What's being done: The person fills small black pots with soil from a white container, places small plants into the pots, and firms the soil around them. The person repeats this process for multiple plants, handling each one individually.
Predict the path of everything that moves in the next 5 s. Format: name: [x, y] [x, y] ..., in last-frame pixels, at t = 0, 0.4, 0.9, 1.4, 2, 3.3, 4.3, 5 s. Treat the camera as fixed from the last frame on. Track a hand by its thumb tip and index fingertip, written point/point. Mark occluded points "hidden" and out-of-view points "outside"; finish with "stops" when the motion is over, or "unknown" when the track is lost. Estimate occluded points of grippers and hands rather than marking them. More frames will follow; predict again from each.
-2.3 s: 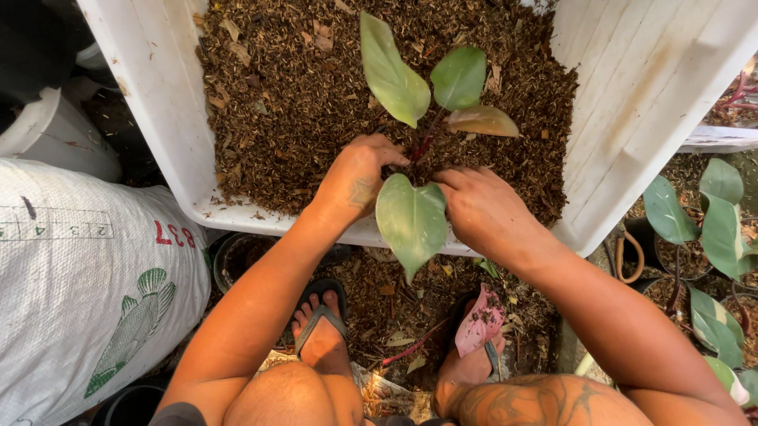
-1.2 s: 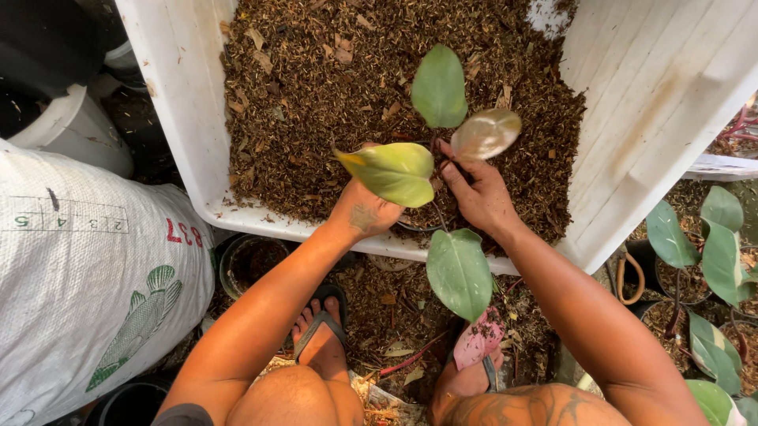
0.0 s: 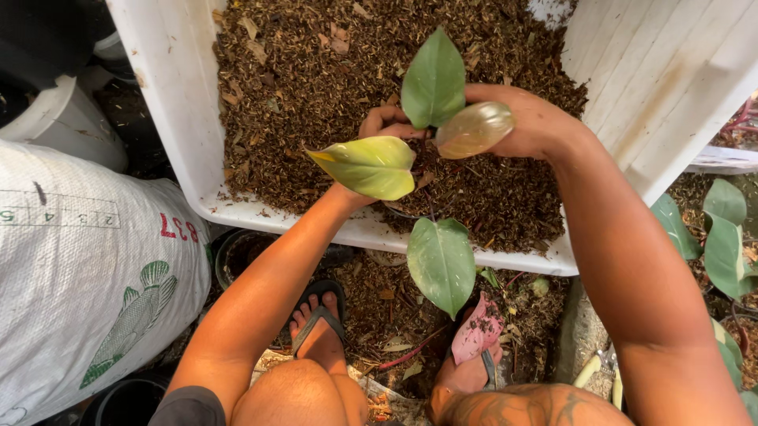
plant with green, yellow and bronze leaves: [426, 144] [419, 150] [422, 152] [420, 152] [414, 130] [427, 152] [409, 154] [417, 154]
small black plastic pot: [417, 192] [414, 192] [420, 179] [421, 173] [410, 163] [402, 175] [407, 177] [415, 181]
left hand: [429, 178]/[419, 134] [414, 150]/[414, 137] [404, 175]/[391, 126] [387, 175]/[388, 146] [387, 181]/[371, 169] [412, 189]/[374, 167] [386, 159]/[385, 150] [397, 158]/[397, 146]
right hand: [464, 148]/[447, 114] [425, 155]/[424, 146] [460, 144]/[456, 126] [469, 165]/[471, 145] [498, 205]/[505, 171] [458, 206]/[434, 190] [450, 171]/[464, 139] [436, 149]/[442, 132]

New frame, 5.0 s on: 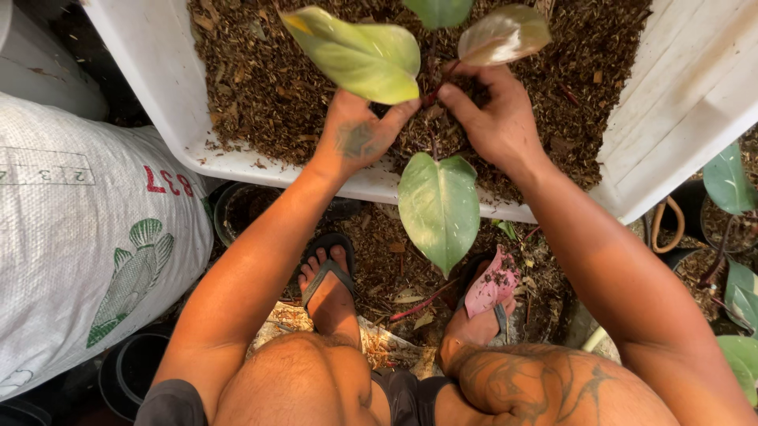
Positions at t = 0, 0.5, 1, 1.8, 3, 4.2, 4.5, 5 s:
left hand: [409, 99]/[408, 85] [405, 101]/[415, 69] [415, 115]/[417, 93] [403, 106]/[407, 84] [412, 177]/[419, 162] [420, 178]/[424, 149] [418, 171]/[423, 148] [399, 142]/[391, 121]
right hand: [453, 89]/[460, 69] [442, 88]/[428, 70] [439, 112]/[438, 97] [455, 105]/[444, 68] [449, 186]/[440, 150] [448, 186]/[441, 149] [450, 186]/[441, 154] [467, 142]/[468, 122]

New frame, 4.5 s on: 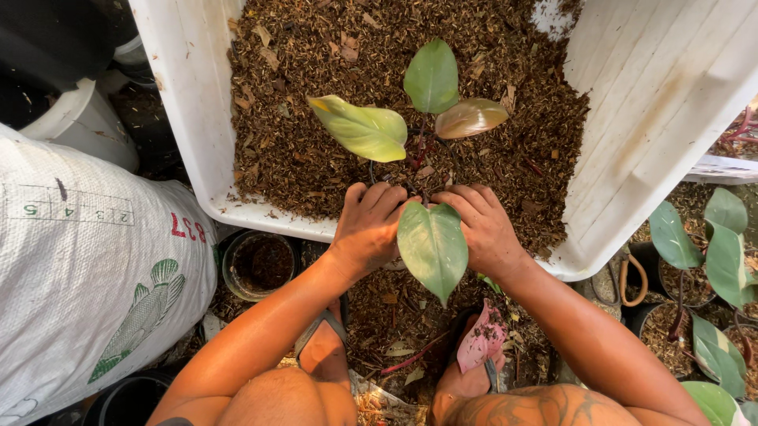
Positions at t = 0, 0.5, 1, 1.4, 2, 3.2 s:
plant with green, yellow and bronze leaves: [422, 147] [421, 149] [437, 164] [453, 132] [467, 174] [644, 207]
small black plastic pot: [417, 174] [418, 175] [429, 170] [446, 163] [456, 186] [618, 226]
left hand: [412, 220]/[416, 200] [395, 196]/[389, 177] [371, 169]/[378, 156] [401, 183]/[395, 148] [406, 208]/[405, 166] [463, 231]/[463, 190]
right hand: [440, 233]/[432, 206] [454, 196]/[455, 179] [461, 170]/[455, 156] [498, 156]/[480, 141] [493, 153]/[491, 147] [691, 272]/[648, 228]

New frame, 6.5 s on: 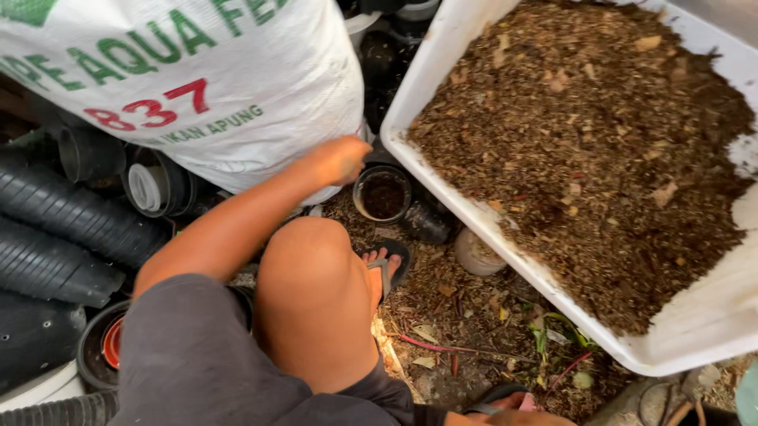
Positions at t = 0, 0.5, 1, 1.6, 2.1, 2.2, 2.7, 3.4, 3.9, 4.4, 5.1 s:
small black plastic pot: [383, 193] [373, 203] [384, 216] [636, 412] [641, 406] [636, 404] [556, 403] [504, 292] [545, 201] [531, 117] [513, 8]
loose pink leaf: outside outside outside outside outside outside outside outside [580, 370] [527, 317] [527, 317]
left hand: [367, 159]/[363, 162] [363, 169]/[366, 169] [391, 175]/[382, 182] [462, 279]/[458, 273] [450, 269]/[449, 263] [448, 270]/[448, 265] [462, 311]/[496, 288] [464, 298]/[471, 289] [491, 220]/[499, 207] unknown

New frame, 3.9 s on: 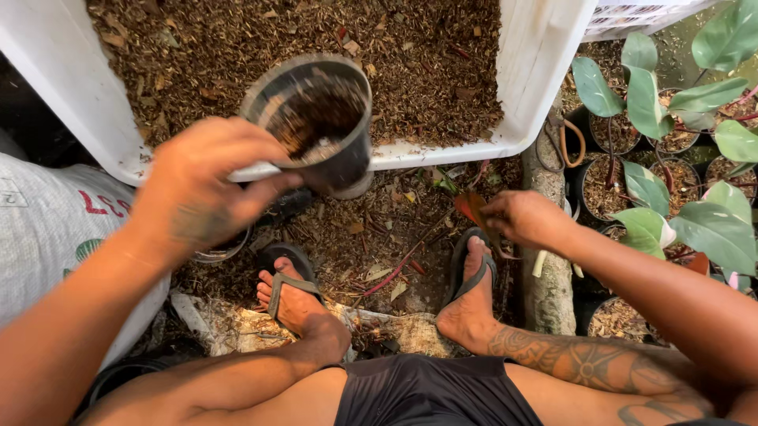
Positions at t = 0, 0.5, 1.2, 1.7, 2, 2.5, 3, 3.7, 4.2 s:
small black plastic pot: [315, 122] [222, 41] outside outside outside outside outside outside outside
loose pink leaf: [476, 213] [417, 211] stops
right hand: [491, 226]/[486, 214] [475, 206]/[487, 165] [339, 120]/[363, 43] [156, 56]/outside [271, 104]/[254, 50] [264, 119]/[253, 80] [344, 102]/[346, 53] outside [276, 50]/outside

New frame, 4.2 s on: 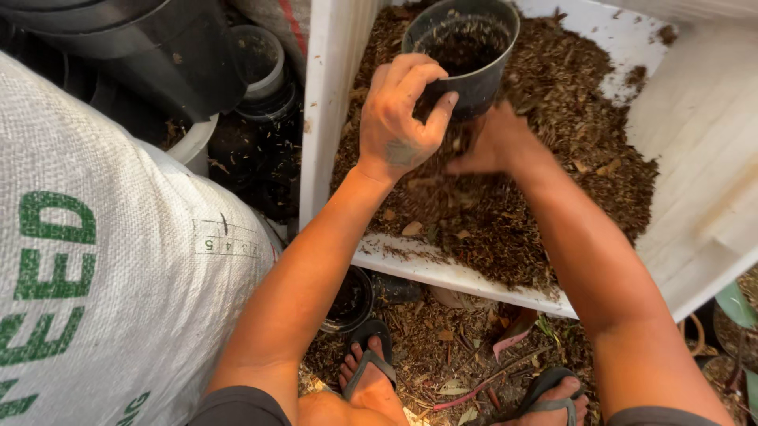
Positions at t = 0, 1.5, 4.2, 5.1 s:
small black plastic pot: [462, 53] [497, 187] [465, 183] [465, 183]
pink and green plant cutting with red stems: hidden hidden outside [496, 132]
left hand: [450, 94]/[440, 77] [482, 224]/[479, 155] [444, 293]/[441, 254] [469, 171]/[459, 136]
right hand: [452, 173]/[458, 116] [507, 167]/[514, 141] outside [497, 174]/[491, 164]

